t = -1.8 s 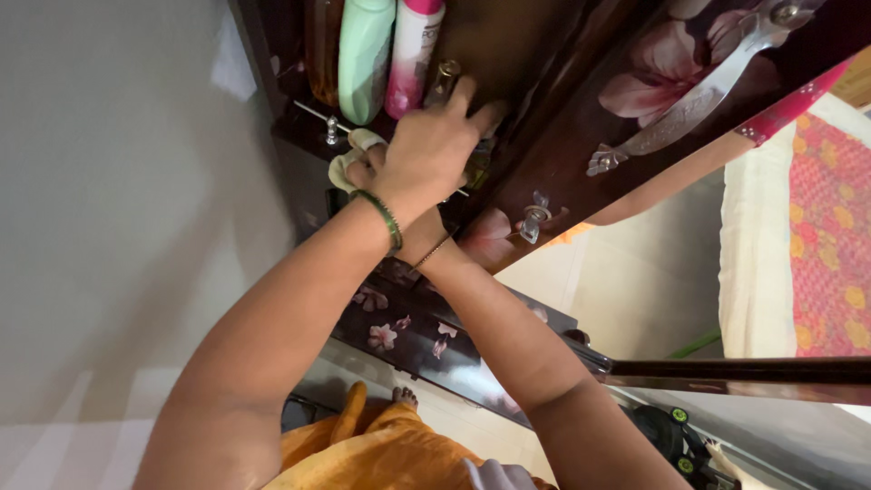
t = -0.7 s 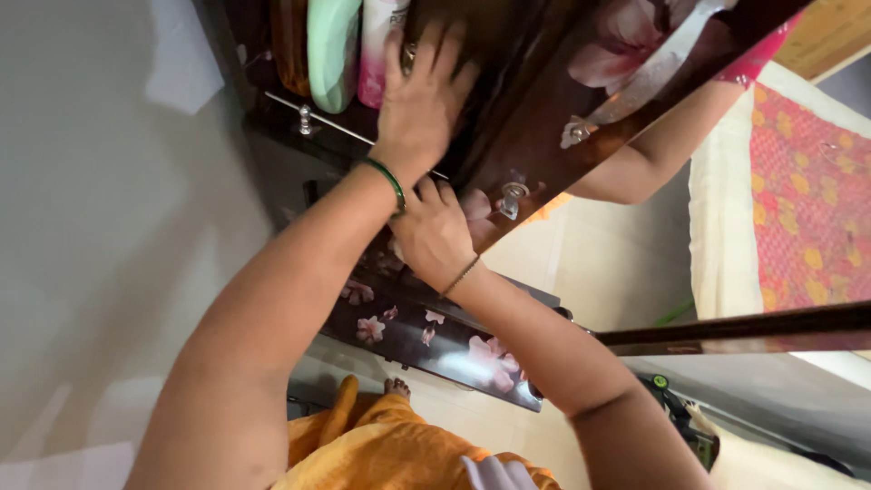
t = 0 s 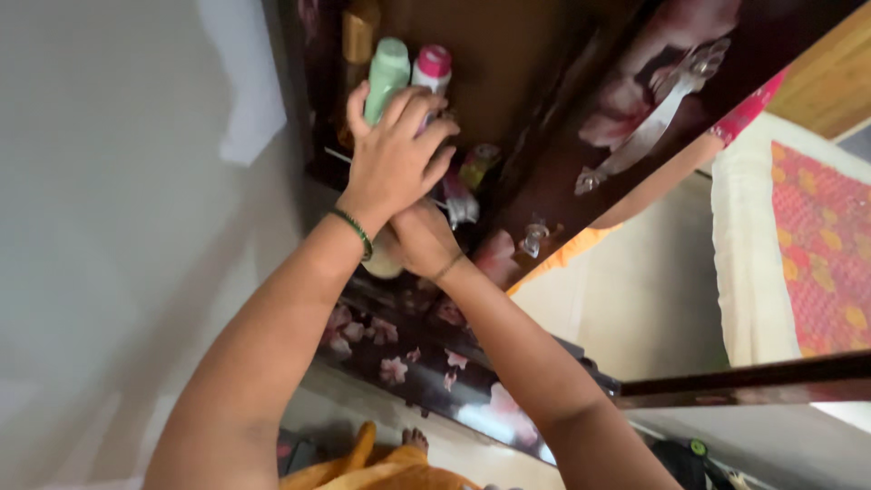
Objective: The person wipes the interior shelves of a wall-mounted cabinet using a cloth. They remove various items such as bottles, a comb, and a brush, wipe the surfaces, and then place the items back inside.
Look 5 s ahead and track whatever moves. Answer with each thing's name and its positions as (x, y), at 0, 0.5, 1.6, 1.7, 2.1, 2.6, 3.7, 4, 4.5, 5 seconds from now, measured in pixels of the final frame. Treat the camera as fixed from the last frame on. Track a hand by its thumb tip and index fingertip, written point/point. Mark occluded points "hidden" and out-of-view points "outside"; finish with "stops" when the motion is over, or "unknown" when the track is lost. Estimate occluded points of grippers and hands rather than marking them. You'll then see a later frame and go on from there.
pale yellow cloth: (385, 256) (386, 187) outside outside outside (504, 114) outside outside outside outside
left hand: (449, 152)/(449, 134) outside outside outside outside outside (306, 13)/outside (152, 0)/outside outside (80, 39)/outside
right hand: (380, 231)/(377, 210) (413, 161)/(400, 114) outside outside outside (487, 19)/(500, 8) outside outside outside outside

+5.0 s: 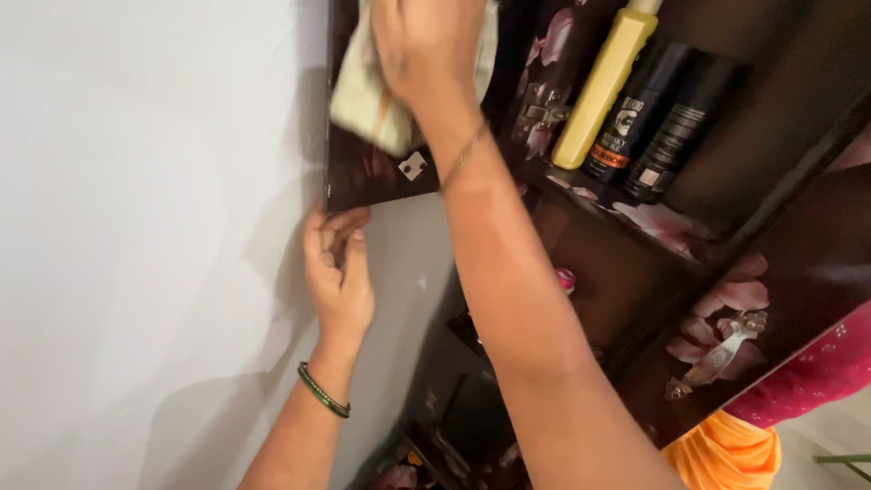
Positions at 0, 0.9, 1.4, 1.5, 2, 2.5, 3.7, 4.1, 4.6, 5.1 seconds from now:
pale yellow cloth: (388, 82) (362, 199) (524, 167) (541, 161) (561, 397) (542, 428) (554, 451) (550, 456) (549, 456) (538, 441)
dark cabinet door with glass panel: (422, 95) (387, 108) (344, 156) (330, 162) (588, 283) hidden hidden hidden hidden hidden
small pink tube: (546, 367) (546, 367) hidden hidden hidden hidden (575, 319) (577, 315) (585, 327) (595, 341)
left hand: (358, 234)/(327, 199) (346, 235)/(280, 208) (323, 220)/(256, 192) (323, 224)/(250, 197) (613, 294)/(579, 226) (686, 263)/(707, 227) (554, 332)/(562, 312) (562, 320)/(568, 303) (570, 309)/(581, 285) (577, 304)/(567, 287)
right hand: outside/(393, 4) (332, 216)/(352, 179) (512, 181)/(511, 137) (530, 181)/(532, 140) (583, 322)/(593, 292) (536, 375)/(539, 351) (564, 429)/(549, 407) (563, 432)/(548, 409) (558, 426)/(546, 401) (541, 410)/(533, 389)

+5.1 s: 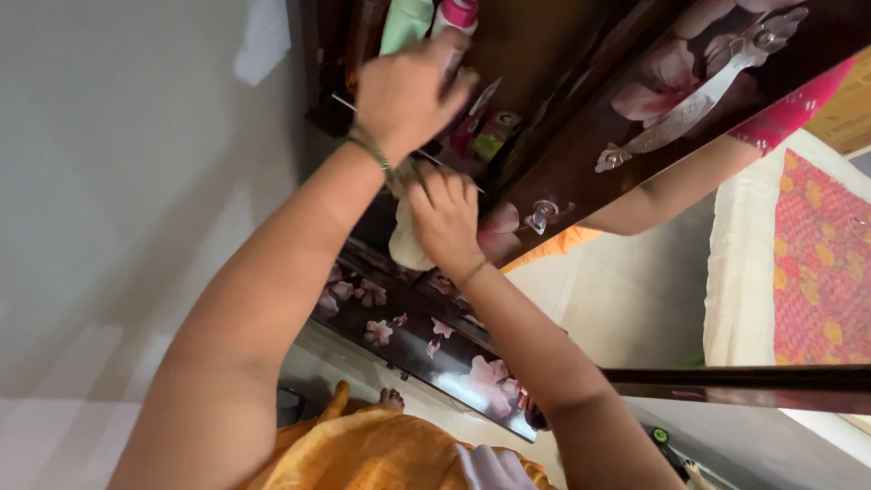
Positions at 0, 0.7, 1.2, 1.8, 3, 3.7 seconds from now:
pale yellow cloth: (407, 229) (412, 212) (442, 221) (459, 318) outside (233, 480)
left hand: (469, 72)/(458, 45) (375, 99)/(366, 85) (402, 215)/(393, 203) (403, 356)/(403, 345) outside/(299, 484) outside/(220, 487)
right hand: (416, 199)/(408, 176) (413, 191)/(422, 158) (451, 210)/(450, 171) (447, 343)/(438, 310) (417, 484)/(448, 471) (245, 489)/(234, 467)

